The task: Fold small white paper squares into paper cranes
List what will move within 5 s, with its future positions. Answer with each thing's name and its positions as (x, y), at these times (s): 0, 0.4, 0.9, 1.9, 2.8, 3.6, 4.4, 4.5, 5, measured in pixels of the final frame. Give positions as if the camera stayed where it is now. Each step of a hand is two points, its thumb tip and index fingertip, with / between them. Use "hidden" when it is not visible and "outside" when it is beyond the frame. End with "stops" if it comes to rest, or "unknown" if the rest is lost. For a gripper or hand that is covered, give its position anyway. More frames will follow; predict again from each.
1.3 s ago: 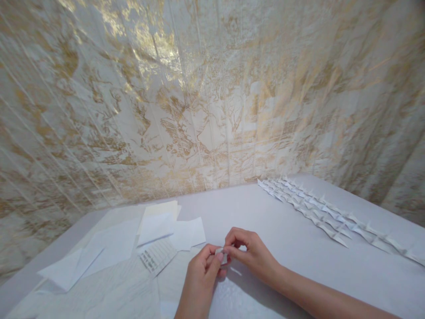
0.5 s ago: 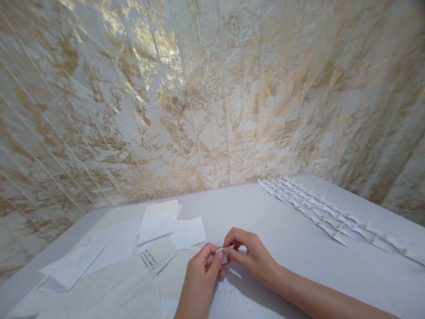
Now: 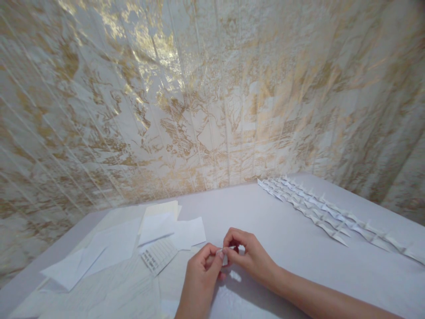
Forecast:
small folded white paper: (223, 257) (221, 256) (221, 257) (222, 255) (224, 253) (222, 251) (231, 277) (232, 277) (227, 275)
left hand: (228, 248)/(226, 262) (224, 245)/(223, 257) (226, 246)/(223, 256) (229, 249)/(227, 255) (230, 249)/(232, 255) (217, 265)/(225, 263) (225, 288)/(229, 281) (225, 286)/(229, 282) (226, 284)/(226, 282)
right hand: (226, 251)/(228, 256) (223, 245)/(226, 252) (221, 240)/(228, 251) (221, 242)/(229, 251) (226, 235)/(228, 246) (223, 248)/(224, 248) (238, 280)/(231, 280) (240, 282)/(231, 279) (237, 273)/(231, 279)

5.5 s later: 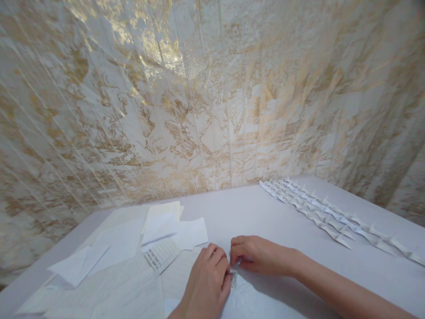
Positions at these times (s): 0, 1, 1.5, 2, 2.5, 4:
small folded white paper: (234, 273) (232, 272) (229, 274) (229, 273) (229, 276) (224, 257)
left hand: (223, 274)/(230, 277) (223, 270)/(228, 276) (224, 267)/(228, 269) (227, 263)/(228, 267) (225, 264)/(225, 271) (232, 252)/(233, 260)
right hand: (244, 266)/(234, 274) (235, 272)/(234, 267) (232, 272)/(231, 267) (230, 275)/(229, 268) (230, 271)/(231, 268) (227, 254)/(231, 265)

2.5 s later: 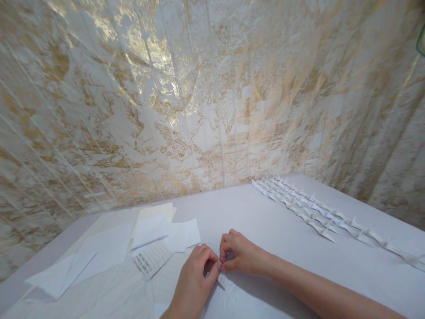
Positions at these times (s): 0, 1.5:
small folded white paper: (220, 276) (216, 258)
left hand: (217, 264)/(217, 271) (223, 252)/(225, 260)
right hand: (222, 270)/(223, 267) (219, 254)/(223, 265)

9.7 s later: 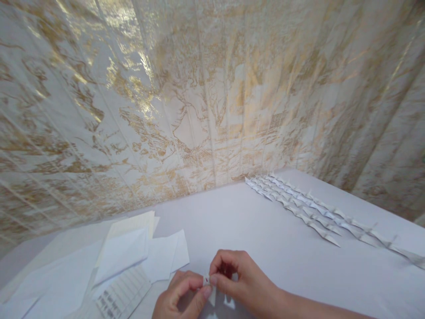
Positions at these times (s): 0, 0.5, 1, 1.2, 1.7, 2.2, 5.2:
small folded white paper: (210, 289) (208, 285) (206, 286) (208, 285) (208, 284) (211, 284) (214, 275)
right hand: (211, 284)/(213, 285) (214, 285)/(214, 284) (209, 293)/(214, 288) (212, 286)/(220, 290) (212, 285)/(219, 286) (206, 286)/(215, 290) (211, 274)/(214, 274)

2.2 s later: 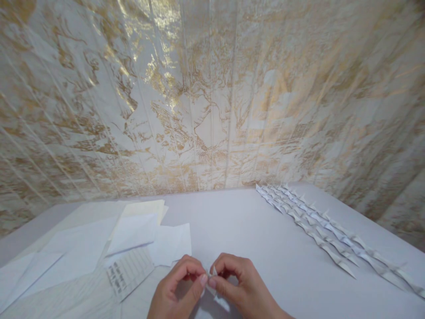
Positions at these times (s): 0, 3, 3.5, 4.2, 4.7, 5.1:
small folded white paper: (211, 281) (215, 272) (215, 278) (211, 282) (212, 287) (215, 288)
left hand: (206, 274)/(203, 288) (212, 287)/(209, 287) (206, 279)/(205, 291) (207, 279)/(203, 296) (214, 277)/(207, 294) (213, 280)/(209, 294)
right hand: (206, 281)/(214, 288) (214, 271)/(215, 272) (209, 278)/(212, 282) (210, 278)/(209, 289) (214, 278)/(207, 290) (212, 283)/(209, 294)

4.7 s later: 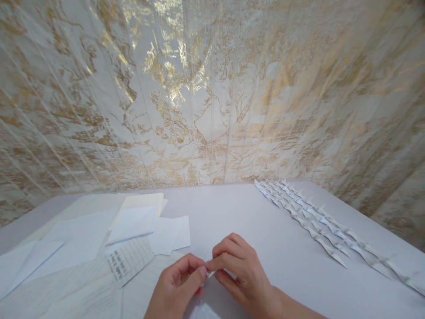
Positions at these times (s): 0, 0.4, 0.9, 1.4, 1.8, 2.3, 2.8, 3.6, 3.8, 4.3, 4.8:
small folded white paper: (209, 273) (213, 273) (210, 267) (212, 268) (209, 268) (204, 267) (208, 270) (206, 263) (206, 258) (206, 261) (206, 271)
left hand: (212, 264)/(205, 280) (211, 266)/(206, 279) (209, 271)/(206, 280) (206, 272)/(204, 288) (203, 263)/(198, 278) (201, 254)/(190, 276) (205, 263)/(199, 280) (205, 262)/(202, 266) (205, 264)/(200, 270) (205, 264)/(196, 259) (216, 274)/(209, 288)
right hand: (212, 265)/(205, 275) (209, 269)/(206, 279) (208, 264)/(212, 272) (208, 267)/(213, 276) (210, 262)/(209, 249) (210, 265)/(205, 271) (207, 266)/(214, 265) (204, 264)/(211, 267) (204, 267)/(216, 267) (201, 271)/(207, 257) (204, 271)/(216, 274)

